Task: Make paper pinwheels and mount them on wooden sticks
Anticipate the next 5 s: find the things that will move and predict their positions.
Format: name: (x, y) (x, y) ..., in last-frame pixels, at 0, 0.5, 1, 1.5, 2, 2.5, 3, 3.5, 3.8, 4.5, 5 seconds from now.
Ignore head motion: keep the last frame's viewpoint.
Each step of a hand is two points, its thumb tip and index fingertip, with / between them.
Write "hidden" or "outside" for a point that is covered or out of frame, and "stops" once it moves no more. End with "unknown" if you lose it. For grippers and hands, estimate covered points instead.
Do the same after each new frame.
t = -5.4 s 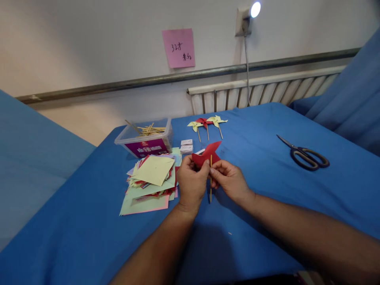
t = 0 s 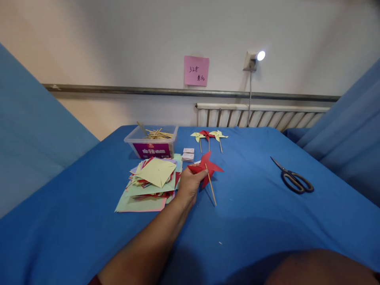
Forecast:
red paper pinwheel on a wooden stick: (207, 168) (205, 167) (207, 166) (211, 164) (214, 165) (221, 169) (216, 170) (214, 173) stops
left hand: (210, 171)/(204, 166) (208, 170)/(201, 166) (211, 170)/(203, 167) (213, 171)/(206, 165) (215, 175)/(210, 165) (215, 177)/(218, 164) (210, 165)/(204, 161) (215, 169)/(210, 170) (215, 170)/(211, 173) (214, 171)/(211, 170) (215, 173)/(213, 172)

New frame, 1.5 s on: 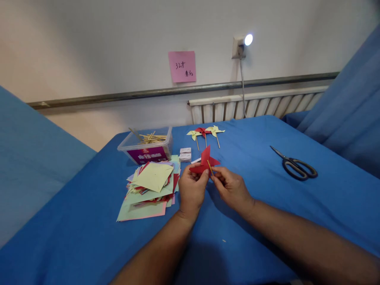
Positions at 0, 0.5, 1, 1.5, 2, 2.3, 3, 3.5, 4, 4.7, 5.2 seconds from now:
red paper pinwheel on a wooden stick: (207, 163) (210, 163) (217, 167) (213, 168) (211, 172) (211, 172) (211, 173) (211, 174) (214, 175) stops
left hand: (209, 170)/(201, 165) (211, 174)/(206, 164) (211, 176)/(213, 163) (205, 164)/(200, 160) (211, 168)/(207, 169) (211, 169)/(208, 171) (211, 170)/(208, 168) (212, 172)/(210, 170) (213, 173)/(212, 171) stops
right hand: (214, 179)/(209, 170) (213, 176)/(213, 179) (214, 174)/(213, 175) (212, 177)/(209, 176) (209, 180)/(208, 185) (209, 181)/(208, 184) (217, 171)/(217, 169) (221, 167)/(218, 166) (220, 169)/(219, 169) (218, 170)/(221, 175) (221, 165)/(220, 167)

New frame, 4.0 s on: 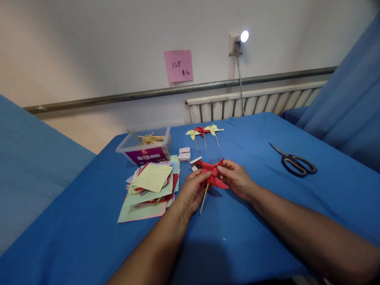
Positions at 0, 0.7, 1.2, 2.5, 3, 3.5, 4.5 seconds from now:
right hand: (218, 168)/(218, 168) (216, 169)/(220, 174) (220, 164)/(218, 166) (225, 158)/(219, 166) (209, 180)/(211, 177) (209, 180)/(213, 179) (211, 173)/(215, 177)

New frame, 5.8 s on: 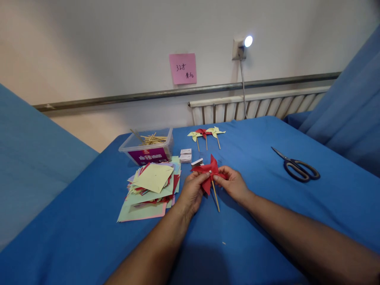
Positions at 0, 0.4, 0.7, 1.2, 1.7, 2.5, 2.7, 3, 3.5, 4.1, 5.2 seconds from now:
left hand: (212, 173)/(210, 171) (209, 172)/(206, 171) (206, 171)/(206, 167) (208, 171)/(208, 167) (211, 172)/(211, 171) (215, 173)/(213, 170) (215, 173)/(215, 171) (216, 174)/(216, 174) (219, 180)/(219, 178) (218, 181)/(220, 177) (219, 179)/(213, 176)
right hand: (213, 176)/(215, 175) (213, 176)/(216, 175) (211, 179)/(216, 170) (214, 174)/(219, 167) (216, 171)/(217, 174) (217, 171)/(218, 173) (217, 170)/(218, 173) (218, 169)/(218, 173) (215, 176)/(215, 174) (214, 177)/(212, 175) (218, 171)/(218, 170)

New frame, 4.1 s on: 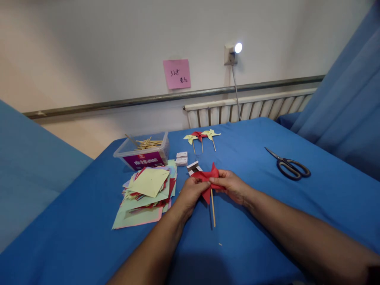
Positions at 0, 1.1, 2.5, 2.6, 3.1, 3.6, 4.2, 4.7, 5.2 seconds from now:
red paper pinwheel on a wooden stick: (210, 181) (213, 176) (212, 178) (213, 178) (213, 176) (214, 174) (215, 172) (217, 169) (212, 178)
left hand: (213, 183)/(215, 179) (214, 181)/(208, 179) (207, 173)/(209, 176) (209, 174)/(209, 177) (204, 170)/(210, 176) (210, 175)/(208, 180) (209, 175)/(206, 181) (205, 175)/(203, 176) (197, 166)/(201, 173)
right hand: (209, 180)/(207, 178) (213, 174)/(213, 172) (214, 175)/(214, 175) (213, 175)/(214, 176) (214, 172)/(214, 173) (215, 172)/(215, 171) (216, 171)/(217, 171) (219, 167)/(220, 167) (212, 177)/(210, 175)

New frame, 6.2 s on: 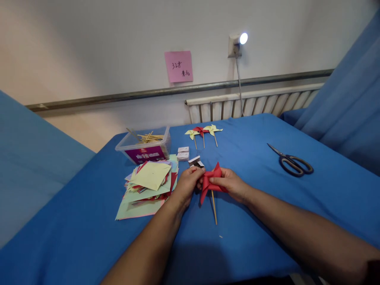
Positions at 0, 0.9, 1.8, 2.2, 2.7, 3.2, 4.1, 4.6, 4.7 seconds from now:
red paper pinwheel on a wooden stick: (211, 181) (211, 179) (212, 174) (210, 173) (204, 169) stops
left hand: (207, 169)/(203, 177) (201, 173)/(202, 170) (213, 171)/(210, 175) (210, 169)/(208, 172) (204, 167)/(201, 169) (200, 165)/(196, 168) (203, 166)/(200, 165) (202, 166)/(200, 168) (203, 166)/(201, 168)
right hand: (209, 180)/(206, 179) (210, 178)/(206, 174) (211, 173)/(210, 172) (219, 161)/(210, 169) (205, 181)/(208, 174) (209, 172)/(212, 176) (215, 164)/(217, 170) (202, 196)/(201, 189) (201, 196)/(201, 189)

